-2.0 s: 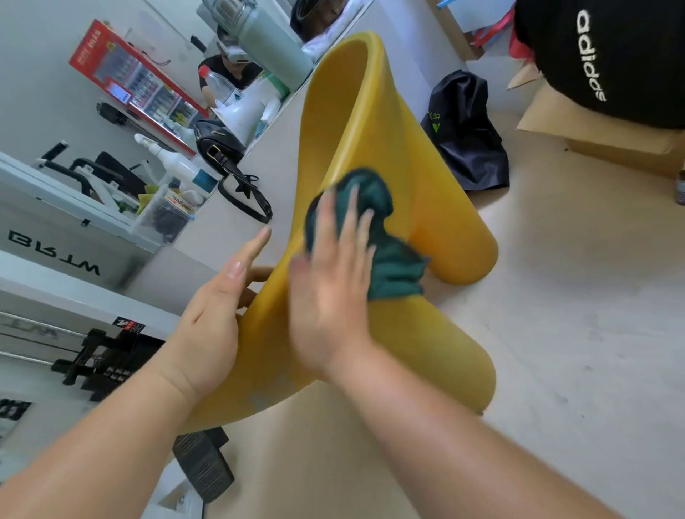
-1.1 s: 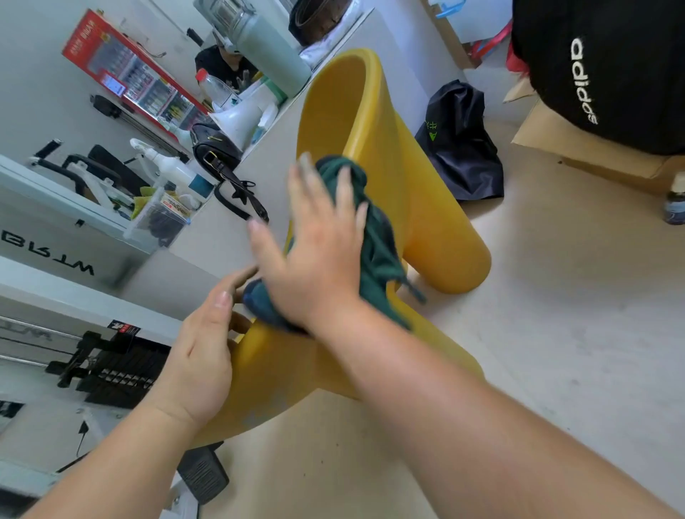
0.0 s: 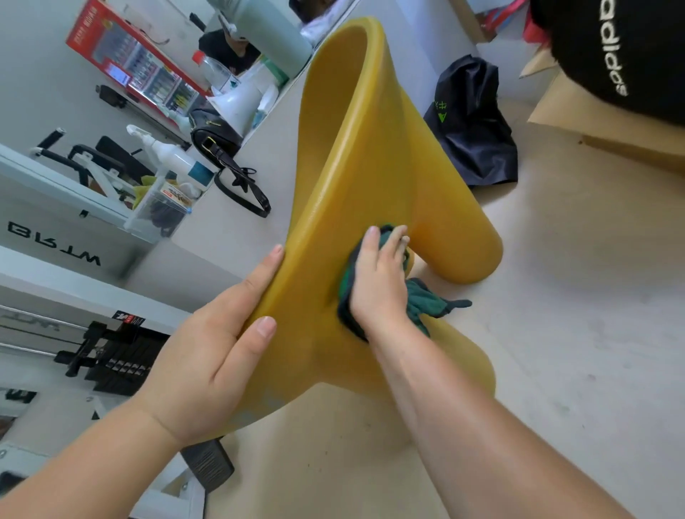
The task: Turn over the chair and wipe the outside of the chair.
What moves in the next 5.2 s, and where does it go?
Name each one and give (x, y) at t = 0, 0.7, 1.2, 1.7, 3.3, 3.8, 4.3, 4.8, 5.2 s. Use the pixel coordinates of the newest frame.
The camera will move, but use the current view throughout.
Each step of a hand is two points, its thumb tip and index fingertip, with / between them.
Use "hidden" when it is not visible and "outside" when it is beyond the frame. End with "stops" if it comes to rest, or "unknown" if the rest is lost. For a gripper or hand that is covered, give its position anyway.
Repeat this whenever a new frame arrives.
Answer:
yellow plastic chair: (345, 230) (284, 386) (264, 406) (298, 475) (277, 517) (272, 479) (253, 513) outside outside
dark green rag: (385, 287) (380, 403) (310, 436) (346, 470) (413, 451) (378, 495) outside (310, 518) (416, 473)
left hand: (273, 318)/(283, 249) (203, 367)/(234, 322) (138, 467)/(166, 409) (262, 434)/(271, 407) (210, 483)/(286, 451) (213, 455)/(259, 385) (198, 506)/(234, 418) outside/(181, 495) outside/(193, 498)
right hand: (365, 244)/(399, 227) (335, 380)/(388, 348) (250, 451)/(303, 369) (355, 463)/(371, 373) (347, 432)/(389, 322) unknown

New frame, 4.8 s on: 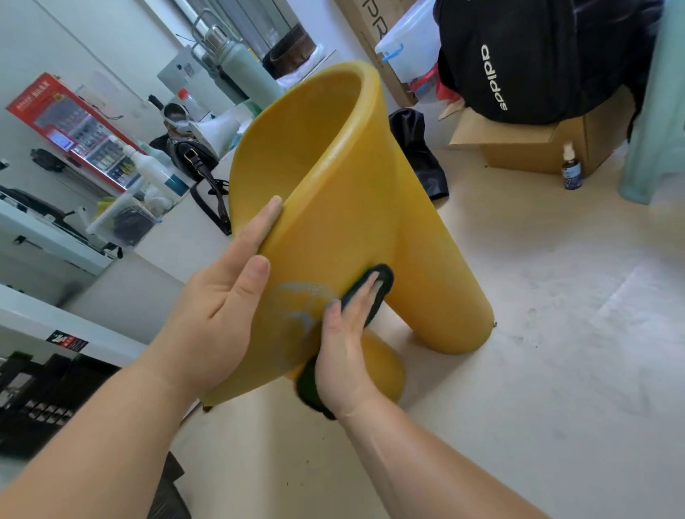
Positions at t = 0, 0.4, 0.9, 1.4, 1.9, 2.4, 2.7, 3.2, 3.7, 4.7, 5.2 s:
yellow plastic chair: (326, 235) (332, 236) (346, 224) (350, 223) (352, 231) (362, 234) (386, 217) (383, 214) (362, 215) (392, 212) (380, 214)
dark green rag: (345, 332) (432, 223) (411, 262) (364, 318) (354, 351) (387, 335) (431, 297) (410, 341) (439, 314) (442, 326) (469, 283)
left hand: (263, 251)/(279, 199) (278, 251)/(292, 193) (293, 222)/(321, 171) (286, 202)/(328, 166) (275, 237)/(303, 190) (338, 222)/(343, 166) (379, 181)/(391, 127) (379, 197)/(389, 142) (370, 241)/(383, 196) (373, 246)/(387, 199) unknown
right hand: (334, 293)/(374, 266) (396, 182)/(400, 142) (360, 212)/(385, 147) (316, 316)/(355, 249) (317, 339)/(356, 292) (403, 277)/(402, 264) (396, 274)/(422, 224) (373, 319)/(410, 270) (407, 299)/(434, 254) (415, 280)/(438, 255) unknown

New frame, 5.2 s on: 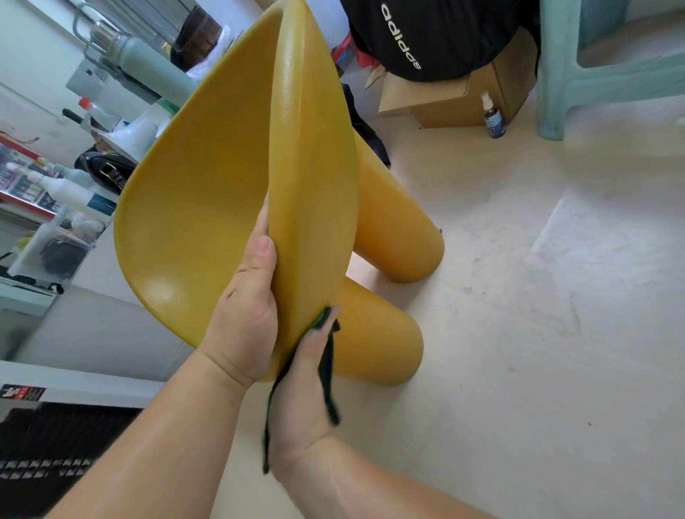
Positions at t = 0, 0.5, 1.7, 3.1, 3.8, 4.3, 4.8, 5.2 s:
yellow plastic chair: (268, 202) (257, 207) (268, 203) (252, 273) (183, 277) (98, 201) outside (7, 222)
dark green rag: (375, 253) (391, 203) (344, 282) (374, 288) (359, 242) (271, 228) (271, 144) (349, 64)

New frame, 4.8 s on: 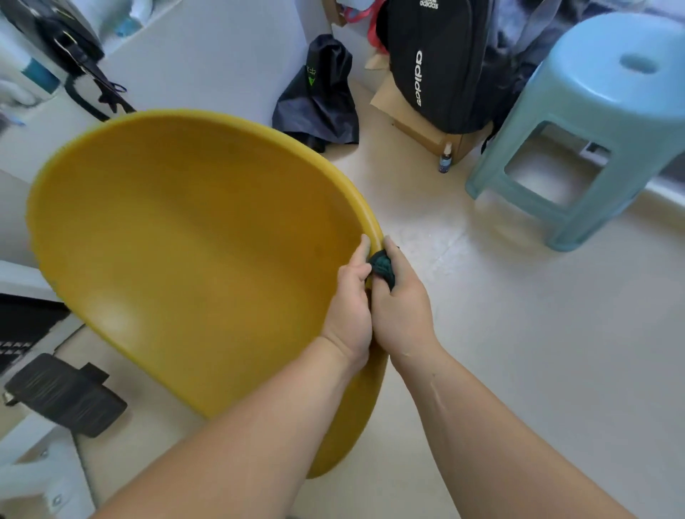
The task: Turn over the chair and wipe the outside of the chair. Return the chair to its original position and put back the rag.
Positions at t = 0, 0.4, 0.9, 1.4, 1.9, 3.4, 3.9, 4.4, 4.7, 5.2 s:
yellow plastic chair: (214, 273) (215, 278) (253, 295) (261, 278) (252, 268) (174, 224) (169, 217) (164, 218) (161, 214) (162, 211)
dark green rag: (382, 269) (435, 271) (376, 191) (324, 144) (270, 97) (75, 103) (46, 183) (64, 166) (42, 179) (73, 164)
left hand: (373, 263)/(377, 239) (373, 226)/(373, 203) (229, 191)/(211, 160) (136, 153)/(123, 121) (94, 148)/(89, 153) (10, 210)/outside outside outside outside outside
right hand: (379, 276)/(389, 233) (375, 238)/(390, 194) (310, 174)/(320, 124) (268, 134)/(283, 127) (213, 112)/(230, 104) (74, 120)/(85, 113) (33, 165)/(59, 165) (25, 163)/(71, 157) (10, 184)/(52, 174) (45, 156)/(84, 151)

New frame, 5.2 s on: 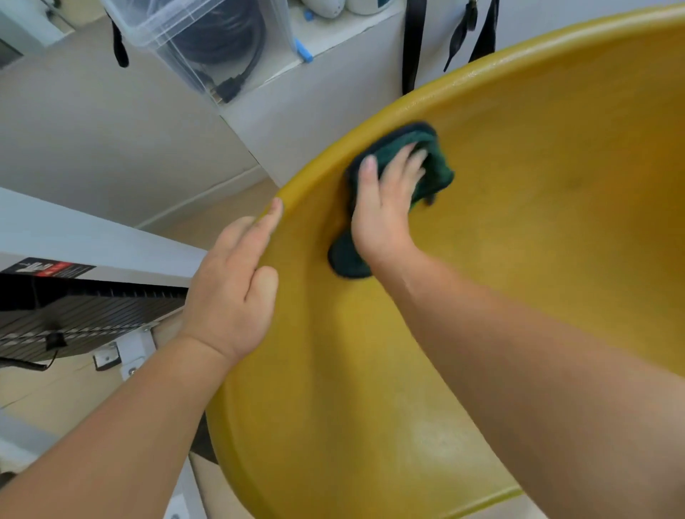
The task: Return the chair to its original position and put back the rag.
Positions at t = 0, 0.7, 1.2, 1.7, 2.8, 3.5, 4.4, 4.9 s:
yellow plastic chair: (460, 273) (533, 286) stops
dark green rag: (394, 182) (360, 351) hidden hidden hidden hidden hidden hidden
left hand: (260, 263)/(274, 202) (300, 307)/(291, 274) unknown
right hand: (368, 161)/(405, 152) (371, 330)/(356, 232) unknown

